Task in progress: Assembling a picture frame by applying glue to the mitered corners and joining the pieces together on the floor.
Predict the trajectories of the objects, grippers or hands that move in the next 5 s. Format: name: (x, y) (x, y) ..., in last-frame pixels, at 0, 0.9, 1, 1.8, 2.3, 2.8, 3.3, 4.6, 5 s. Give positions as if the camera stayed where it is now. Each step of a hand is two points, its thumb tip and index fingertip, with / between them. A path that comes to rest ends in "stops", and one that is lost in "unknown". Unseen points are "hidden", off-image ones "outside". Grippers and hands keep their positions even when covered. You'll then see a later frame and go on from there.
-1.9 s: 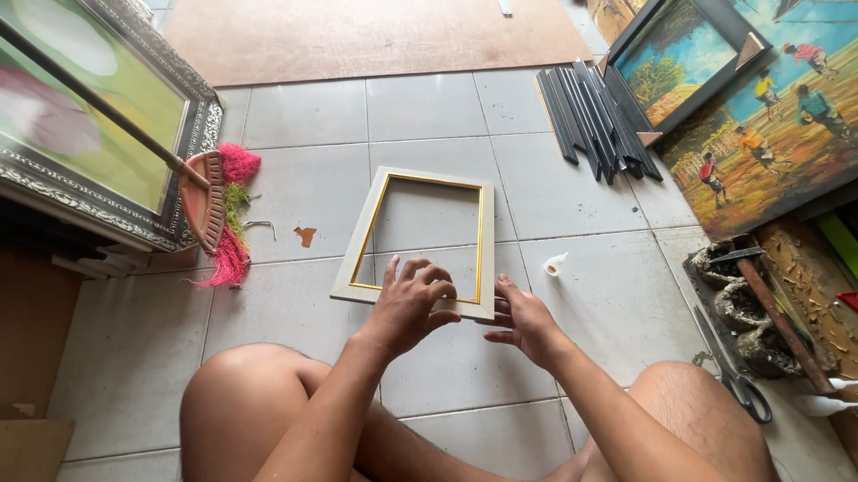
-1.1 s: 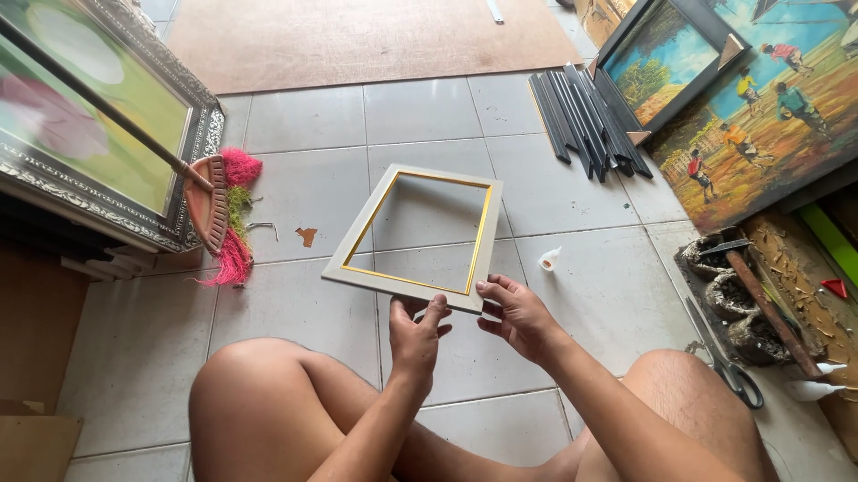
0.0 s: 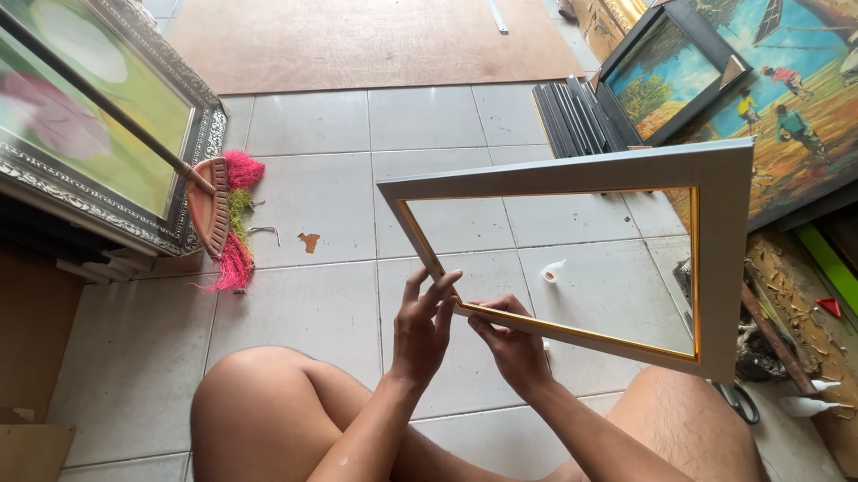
cream picture frame with gold trim and black back: (570, 261) (557, 258) (549, 250) (565, 323) (570, 339) (569, 347) stops
small white glue bottle: (551, 272) (551, 272) (551, 272) (553, 274) (519, 308) (499, 320) (496, 316) stops
left hand: (451, 299)/(461, 271) (455, 315)/(458, 273) (454, 315)/(455, 281) (453, 320)/(460, 300) (457, 321)/(466, 303) stops
right hand: (470, 319)/(475, 307) (461, 323)/(471, 324) (459, 320)/(464, 315) (540, 284)/(573, 271) (507, 315)/(504, 310) (494, 336)/(489, 333) (487, 330)/(484, 327) (481, 328)/(483, 328) (481, 325)/(489, 336)

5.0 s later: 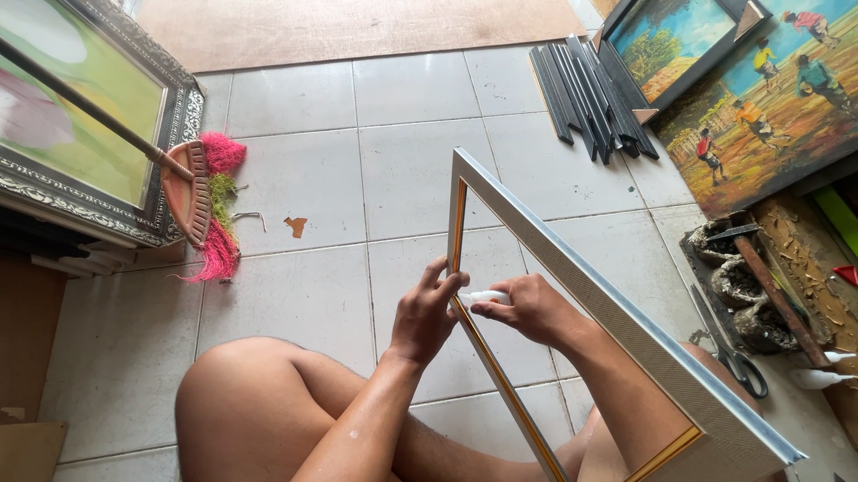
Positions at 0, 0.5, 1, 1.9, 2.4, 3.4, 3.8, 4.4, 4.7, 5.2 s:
cream picture frame with gold trim and black back: (571, 332) (570, 329) (554, 316) (375, 328) (323, 344) (320, 344) (320, 344) (318, 350) stops
small white glue bottle: (487, 297) (486, 296) (513, 281) (494, 276) (500, 289) (493, 289) (492, 287) (533, 255) (560, 258) (557, 260)
left hand: (459, 306)/(463, 285) (459, 305)/(463, 285) (457, 304)/(458, 280) (461, 301)/(445, 276) (480, 304)/(448, 279) (481, 304)/(449, 279) (481, 304)/(447, 278) (483, 303)/(446, 274) (483, 304)/(443, 271) (489, 307)/(452, 271)
right hand: (475, 308)/(485, 318) (474, 308)/(485, 318) (496, 283)/(501, 287) (482, 281)/(483, 290) (487, 294)/(494, 308) (479, 292)/(485, 309) (479, 291)/(484, 306) (521, 249)/(526, 251) (555, 263)/(559, 250) (482, 262)/(499, 257)

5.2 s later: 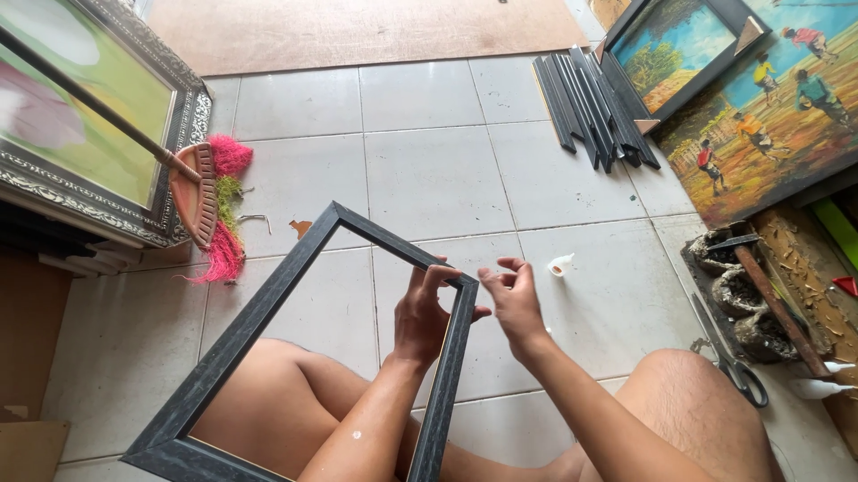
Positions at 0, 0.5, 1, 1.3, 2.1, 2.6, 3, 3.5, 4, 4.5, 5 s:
cream picture frame with gold trim and black back: (326, 355) (326, 354) (498, 240) (497, 241) (454, 206) (475, 193) (495, 171) (516, 163) (539, 225) (469, 251) (438, 303)
small white glue bottle: (559, 266) (559, 266) (559, 266) (559, 266) (559, 266) (559, 266) (559, 266) (559, 266) (559, 266) (547, 266) (535, 265)
left hand: (490, 312)/(455, 276) (486, 310)/(456, 279) (414, 303)/(420, 293) (389, 297)/(408, 268) (396, 253)/(411, 263) (351, 256)/(415, 241) (448, 268)/(441, 258) (444, 266)/(434, 253) (461, 309)/(443, 234) (448, 300)/(432, 268) (452, 309)/(443, 270)
right hand: (484, 267)/(501, 262) (494, 269)/(493, 280) (598, 230)/(521, 229) (604, 225)/(556, 233) (578, 240)/(517, 228) (561, 235)/(539, 226) (494, 266)/(493, 254) (482, 279)/(481, 265) (460, 297)/(460, 279) (528, 275)/(544, 260) (538, 258)/(534, 258)

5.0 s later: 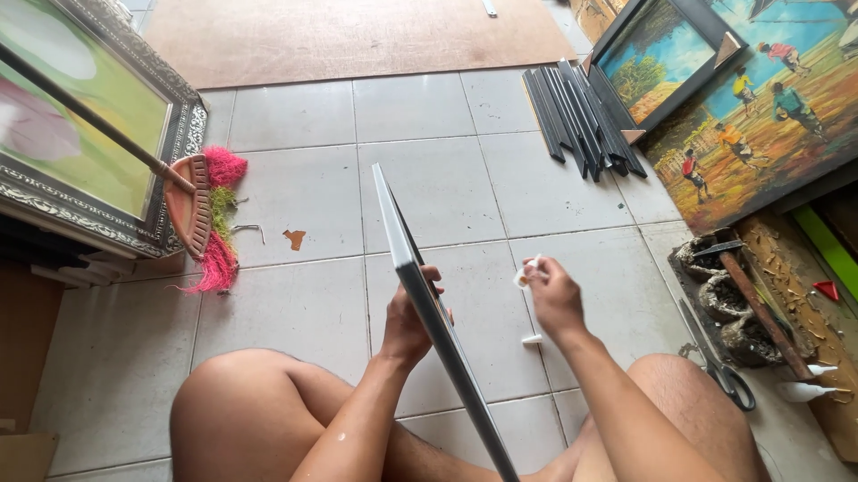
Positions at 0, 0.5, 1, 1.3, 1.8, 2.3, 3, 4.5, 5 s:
cream picture frame with gold trim and black back: (432, 311) (504, 330) (521, 331) (524, 332) (526, 333) (528, 332) (525, 329) (329, 364) (334, 361)
small white glue bottle: (527, 273) (479, 313) (476, 310) (476, 310) (473, 308) (473, 307) (475, 306) (492, 291) (501, 291)
left hand: (446, 316)/(436, 278) (443, 317)/(452, 284) (446, 315)/(454, 285) (445, 317)/(456, 285) (443, 318)/(456, 286) (445, 318)/(457, 285) (446, 318)/(456, 284) (466, 313)/(444, 277) (475, 321)/(453, 280)
right hand: (530, 266)/(526, 266) (469, 321)/(469, 317) (464, 315)/(463, 314) (463, 315)/(463, 312) (462, 314)/(468, 319) (462, 311)/(469, 321) (462, 310)/(470, 321) (476, 291)/(479, 293) (485, 292)/(491, 298)

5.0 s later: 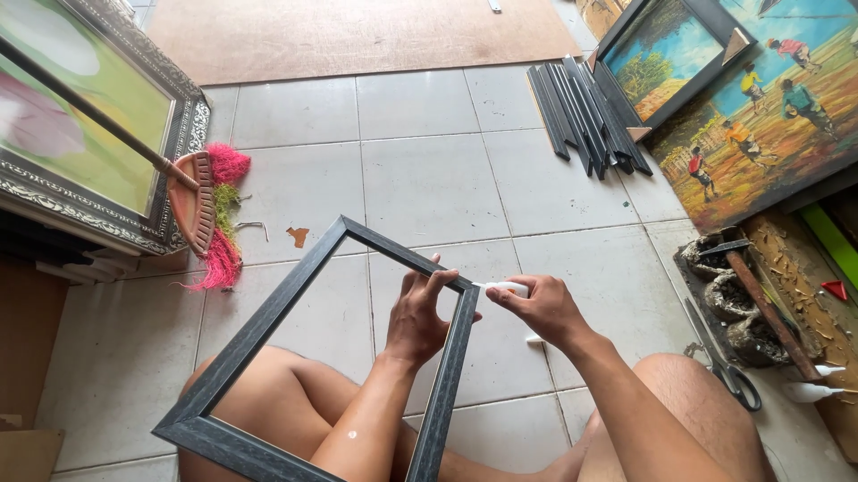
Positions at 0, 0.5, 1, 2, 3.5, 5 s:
small white glue bottle: (505, 289) (501, 292) (501, 292) (505, 289) (535, 275) (578, 276)
right hand: (489, 290)/(495, 296) (487, 295)/(492, 305) (487, 294)/(493, 306) (491, 290)/(496, 302) (532, 276)/(538, 270) (478, 269)/(472, 308)

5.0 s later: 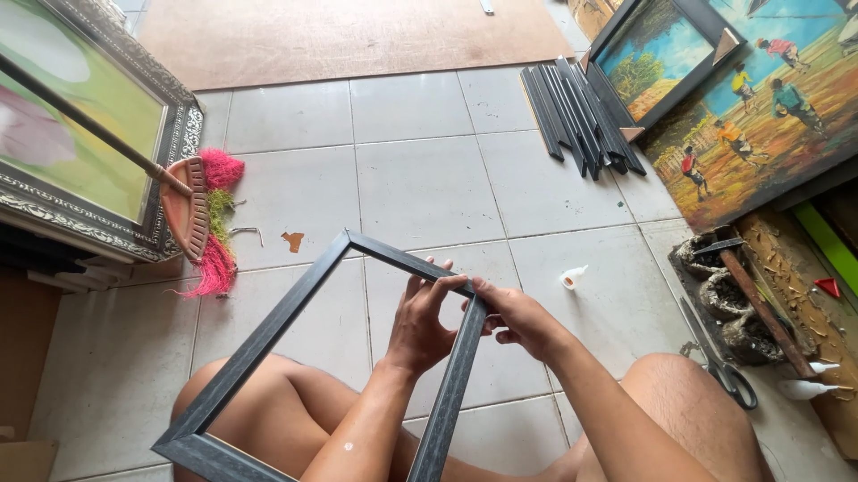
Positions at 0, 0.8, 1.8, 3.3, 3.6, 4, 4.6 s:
cream picture frame with gold trim and black back: (338, 368) (387, 219) (468, 157) (423, 195) (472, 116) (423, 175) (420, 202)
left hand: (483, 321)/(470, 281) (421, 269)/(442, 268) (422, 258)/(414, 245) (363, 247)/(399, 258) (406, 251)/(379, 238) (438, 262)/(440, 233) (427, 254)/(438, 243)
right hand: (473, 272)/(468, 310) (477, 274)/(460, 301) (554, 254)/(542, 254) (535, 249)/(519, 246) (548, 235)/(541, 219) (492, 262)/(494, 242) (464, 282)/(478, 276)

